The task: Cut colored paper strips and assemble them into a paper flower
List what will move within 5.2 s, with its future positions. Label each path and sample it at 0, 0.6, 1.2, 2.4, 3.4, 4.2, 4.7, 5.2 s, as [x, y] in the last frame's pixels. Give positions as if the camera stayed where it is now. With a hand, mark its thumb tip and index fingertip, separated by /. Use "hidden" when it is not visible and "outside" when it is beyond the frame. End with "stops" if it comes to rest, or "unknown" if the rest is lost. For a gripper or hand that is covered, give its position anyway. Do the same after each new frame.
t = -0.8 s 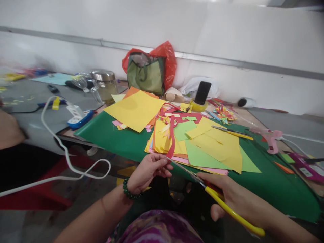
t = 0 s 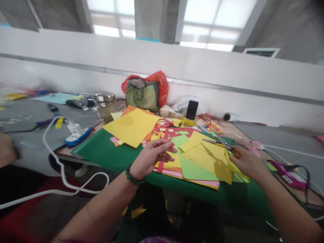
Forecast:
large scissors with yellow and red handles: [230, 151] [228, 149] [226, 146] [226, 146] [226, 146] [226, 146] [228, 149] [224, 135]
small red paper piece: [172, 143] [189, 132] [191, 138] [191, 137] [190, 137] [191, 135] [192, 136] [194, 137]
left hand: [174, 143]/[171, 145] [192, 132]/[190, 135] [195, 138]/[192, 141] [195, 137]/[190, 142] [192, 138]/[190, 142] [194, 134]/[192, 137] [194, 136]/[192, 137] [196, 137]/[194, 139]
right hand: [226, 153]/[228, 148] [205, 139]/[201, 137] [192, 137]/[192, 140] [191, 138]/[191, 140] [192, 137]/[192, 140] [230, 163]/[232, 162] [239, 164]/[239, 155] [237, 167]/[216, 152]

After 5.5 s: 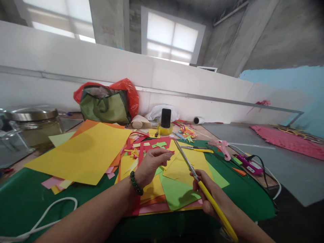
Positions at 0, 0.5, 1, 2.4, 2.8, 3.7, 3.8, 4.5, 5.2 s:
large scissors with yellow and red handles: [198, 181] [196, 184] [194, 181] [197, 181] [199, 182] [195, 162] [198, 160] [205, 181] [198, 181]
small red paper piece: [173, 153] [173, 155] [174, 157] [175, 159] [175, 159] [180, 173] [182, 171] [175, 156] [175, 157]
left hand: [174, 154]/[173, 155] [176, 155]/[173, 158] [178, 157]/[174, 161] [179, 160]/[174, 164] [178, 160]/[174, 163] [189, 176]/[176, 181] [188, 175]/[179, 179] [178, 158]/[174, 160] [179, 157]/[175, 161]
right hand: [195, 203]/[188, 176] [191, 211]/[186, 186] [199, 210]/[186, 187] [210, 216]/[191, 191] [212, 219]/[194, 191] [177, 172]/[183, 161] [180, 169]/[183, 159] [195, 192]/[191, 188] [191, 191]/[187, 186]

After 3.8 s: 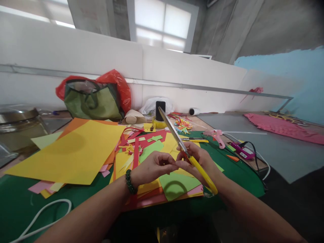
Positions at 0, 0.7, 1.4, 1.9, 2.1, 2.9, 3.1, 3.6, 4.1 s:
large scissors with yellow and red handles: [187, 154] [195, 177] [191, 177] [189, 176] [190, 176] [191, 177] [192, 177] [193, 177] [195, 180]
small red paper piece: [177, 164] [169, 150] stops
left hand: [183, 168]/[174, 172] [172, 151]/[169, 153] [173, 150]/[170, 154] [173, 149]/[170, 154] [173, 150]/[170, 154] [172, 150]/[169, 153] [172, 150]/[169, 153] [172, 151]/[169, 154] [172, 153]/[169, 156]
right hand: [174, 163]/[178, 152] [190, 183]/[187, 179] [187, 183]/[183, 178] [185, 182]/[182, 177] [186, 184]/[184, 179] [188, 183]/[185, 178] [189, 183]/[186, 179] [190, 185]/[187, 182] [192, 187]/[190, 184]

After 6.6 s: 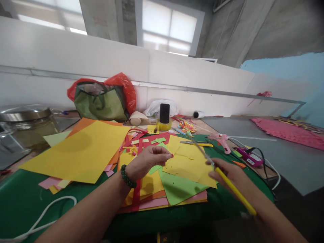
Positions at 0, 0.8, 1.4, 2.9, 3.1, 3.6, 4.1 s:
large scissors with yellow and red handles: [215, 168] [215, 149] stops
small red paper piece: [172, 156] [169, 146] [165, 144] [163, 143] [160, 143] [165, 148] [166, 149]
left hand: [173, 156]/[170, 158] [170, 148]/[167, 149] [168, 145]/[165, 148] [166, 145]/[162, 145] [163, 141]/[158, 145] [169, 149]/[165, 150] [171, 149]/[168, 153]
right hand: [206, 169]/[205, 167] [199, 137]/[197, 139] [166, 144]/[165, 146] [168, 146]/[163, 147] [171, 155]/[169, 157] [176, 160]/[174, 163] [167, 151]/[169, 154]

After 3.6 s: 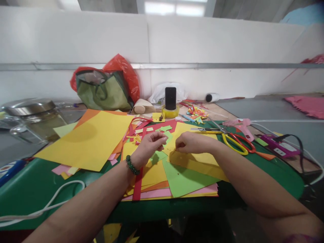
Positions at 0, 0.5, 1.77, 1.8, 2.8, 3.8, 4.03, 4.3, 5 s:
right hand: [181, 150]/[178, 153] [170, 141]/[172, 143] [171, 141]/[172, 143] [171, 141]/[172, 143] [170, 140]/[172, 141] [169, 139]/[169, 141] [169, 137]/[169, 140] [168, 137]/[170, 138] [169, 136]/[166, 138]

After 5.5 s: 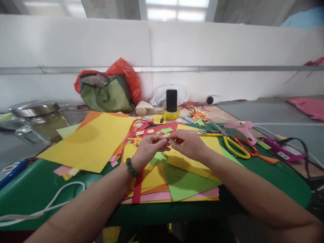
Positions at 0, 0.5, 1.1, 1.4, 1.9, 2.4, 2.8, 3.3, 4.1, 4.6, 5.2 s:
left hand: [172, 139]/[169, 143] [172, 140]/[170, 144] [172, 139]/[169, 145] [166, 130]/[166, 140] [168, 137]/[165, 143] [168, 141]/[169, 144] [168, 145]/[170, 144] [171, 142]/[170, 145] [170, 138]/[166, 141] [168, 135]/[168, 140] [170, 138]/[167, 140]
right hand: [170, 141]/[167, 142] [169, 139]/[171, 140] [169, 139]/[173, 141] [169, 137]/[173, 138] [175, 134]/[171, 133] [169, 140]/[166, 143] [169, 140]/[169, 140] [169, 140]/[171, 143] [169, 134]/[171, 138] [167, 138]/[170, 139] [168, 138]/[169, 138]

